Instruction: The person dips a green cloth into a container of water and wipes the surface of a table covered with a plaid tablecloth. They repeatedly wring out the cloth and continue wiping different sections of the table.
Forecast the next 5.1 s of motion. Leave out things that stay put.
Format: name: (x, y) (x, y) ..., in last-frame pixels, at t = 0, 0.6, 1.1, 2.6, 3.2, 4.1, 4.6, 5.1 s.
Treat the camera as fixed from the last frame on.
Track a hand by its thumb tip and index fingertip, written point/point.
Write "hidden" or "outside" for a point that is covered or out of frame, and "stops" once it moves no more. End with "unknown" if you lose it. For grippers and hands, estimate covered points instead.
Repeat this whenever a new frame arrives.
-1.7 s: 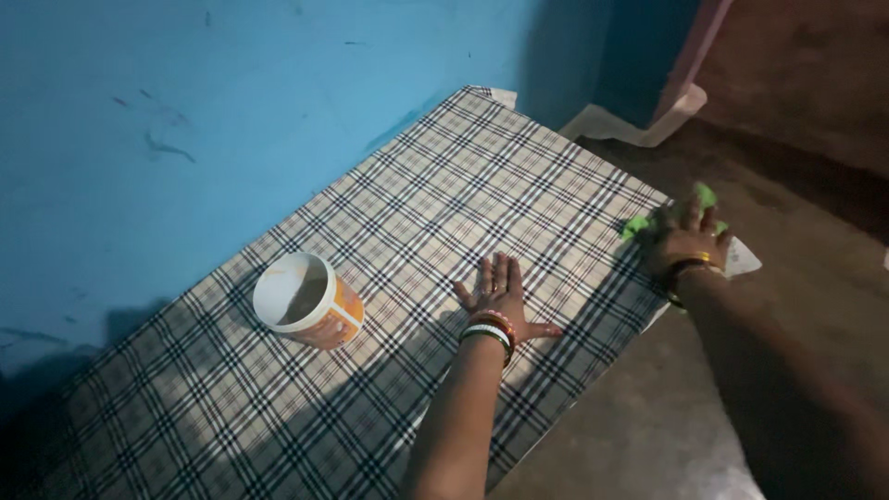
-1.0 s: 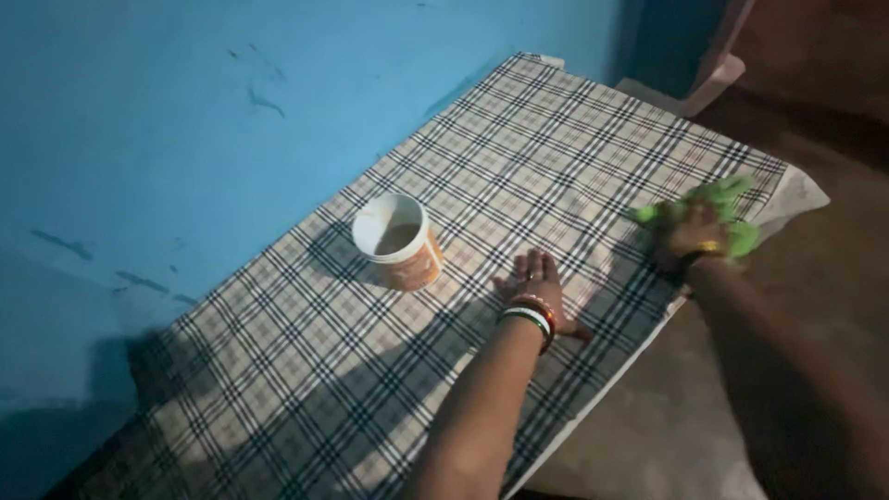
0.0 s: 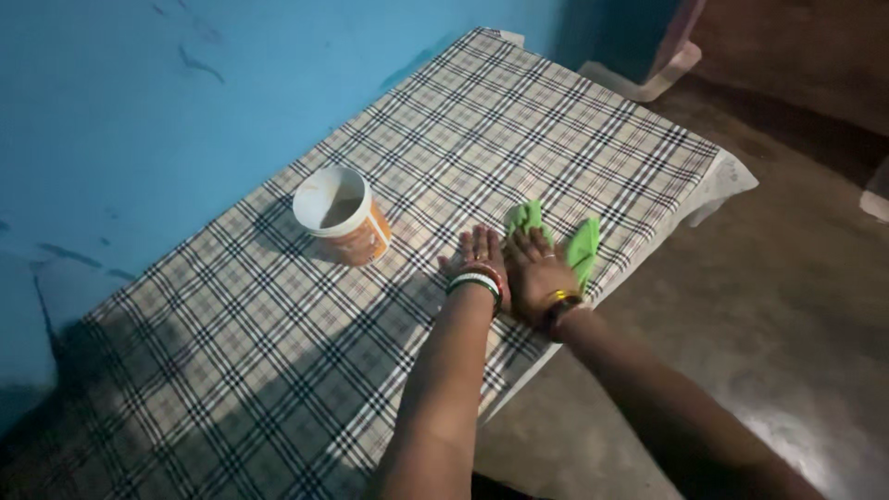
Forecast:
green cloth: (553, 242) (611, 239) (632, 231) (642, 189) (572, 206) (581, 191) (494, 229) (579, 225)
left hand: (526, 319)/(488, 228) (531, 310)/(509, 227) (531, 333)/(544, 242) (521, 329)/(559, 235) (512, 330)/(524, 237) (480, 336)/(447, 248) (476, 339)/(450, 251) (481, 333)/(455, 249)
right hand: (516, 274)/(519, 235) (571, 252)/(602, 233) (607, 228)/(643, 208) (610, 208)/(624, 174) (560, 233)/(557, 195) (532, 229)/(555, 179) (479, 268)/(482, 225) (529, 247)/(551, 217)

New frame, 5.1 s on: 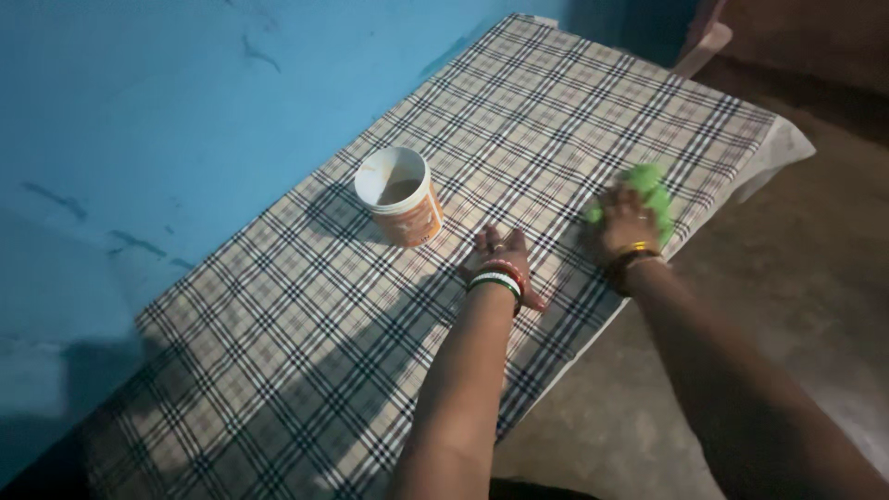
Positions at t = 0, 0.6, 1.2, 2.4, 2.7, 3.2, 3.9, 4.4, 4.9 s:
green cloth: (638, 201) (681, 224) (700, 192) (632, 240) (648, 199) (657, 204) (653, 204) (662, 214) (610, 238)
left hand: (546, 310)/(514, 229) (550, 312)/(541, 228) (576, 326)/(582, 235) (577, 320)/(580, 231) (575, 318)/(566, 215) (581, 325)/(564, 214) (579, 316)/(559, 217) (587, 320)/(555, 224) (566, 320)/(559, 229)
right hand: (586, 226)/(606, 195) (630, 248)/(660, 215) (647, 214)/(676, 185) (595, 267)/(611, 225) (594, 223)/(619, 182) (617, 244)/(617, 199) (610, 248)/(604, 208) (613, 243)/(627, 202) (580, 270)/(582, 228)

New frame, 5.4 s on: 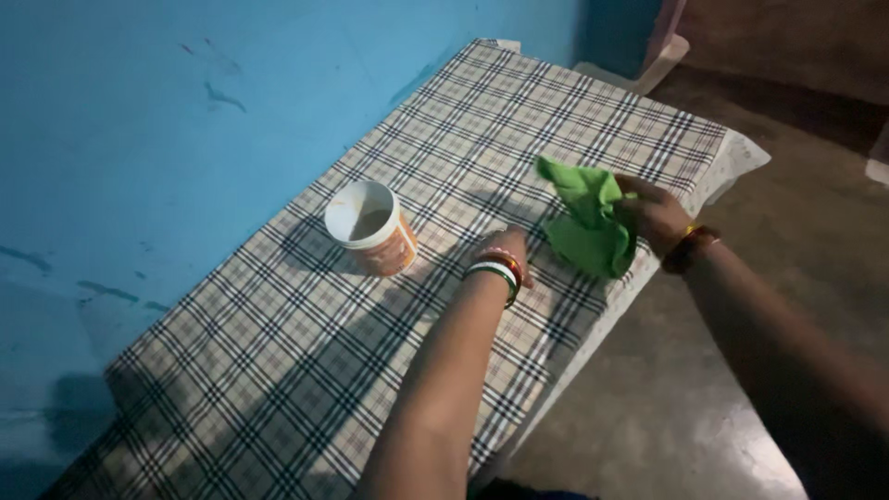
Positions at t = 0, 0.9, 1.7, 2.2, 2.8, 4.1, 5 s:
green cloth: (590, 218) (613, 173) (611, 182) (566, 251) (631, 207) (708, 126) (662, 165)
left hand: (533, 284)/(509, 242) (525, 292)/(503, 225) (525, 316)/(503, 222) (524, 315)/(506, 223) (580, 283)/(561, 229) (626, 236)/(621, 200) (559, 274)/(526, 211)
right hand: (611, 205)/(607, 182) (583, 208)/(620, 159) (585, 222)/(603, 181) (537, 290)/(530, 250) (624, 228)/(636, 191) (680, 150)/(707, 123) (630, 192)/(641, 176)

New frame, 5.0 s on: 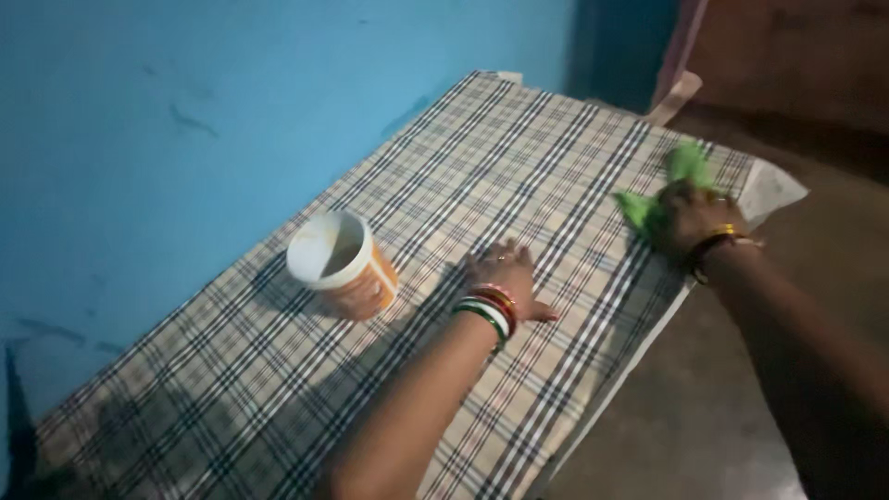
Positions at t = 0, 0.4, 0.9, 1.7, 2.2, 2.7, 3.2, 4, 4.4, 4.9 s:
green cloth: (670, 194) (544, 266) (612, 235) (617, 214) (541, 255) (570, 252) (623, 215) (577, 218) (543, 274) (547, 293)
left hand: (559, 316)/(521, 245) (523, 340)/(479, 270) (536, 348)/(480, 273) (534, 346)/(479, 273) (532, 348)/(479, 275) (532, 350)/(481, 275) (534, 351)/(479, 274) (532, 348)/(481, 273) (495, 289)/(480, 266) (373, 280)/(347, 257)
right hand: (636, 224)/(647, 207) (515, 297)/(511, 255) (574, 251)/(614, 219) (577, 219)/(609, 194) (526, 277)/(527, 248) (541, 268)/(554, 239) (584, 230)/(605, 201) (544, 241)/(562, 206) (521, 313)/(517, 275) (554, 307)/(555, 299)

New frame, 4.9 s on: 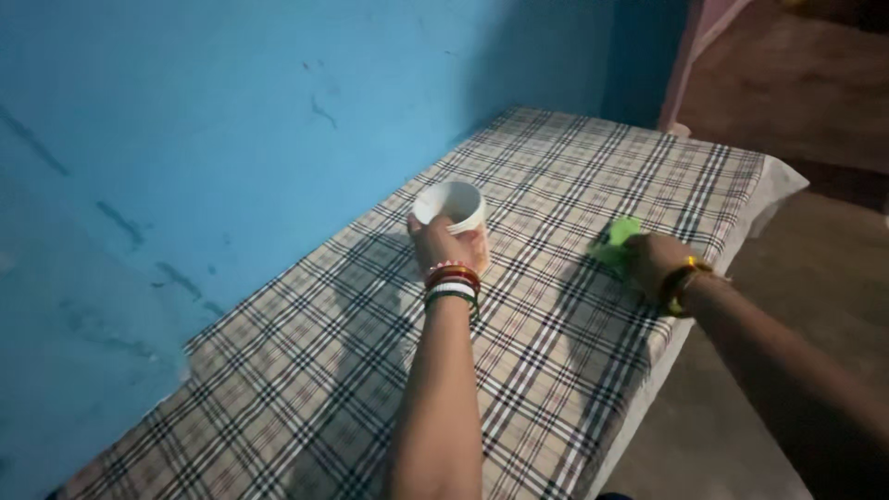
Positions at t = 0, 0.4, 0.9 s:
green cloth: (620, 247) (607, 117) (599, 227)
white and orange plastic container: (453, 226) (587, 229) (599, 280)
left hand: (476, 231)/(453, 214) (549, 210)/(548, 194) (622, 265)/(612, 254)
right hand: (628, 256)/(625, 255) (615, 110)/(624, 106) (593, 258)/(594, 256)

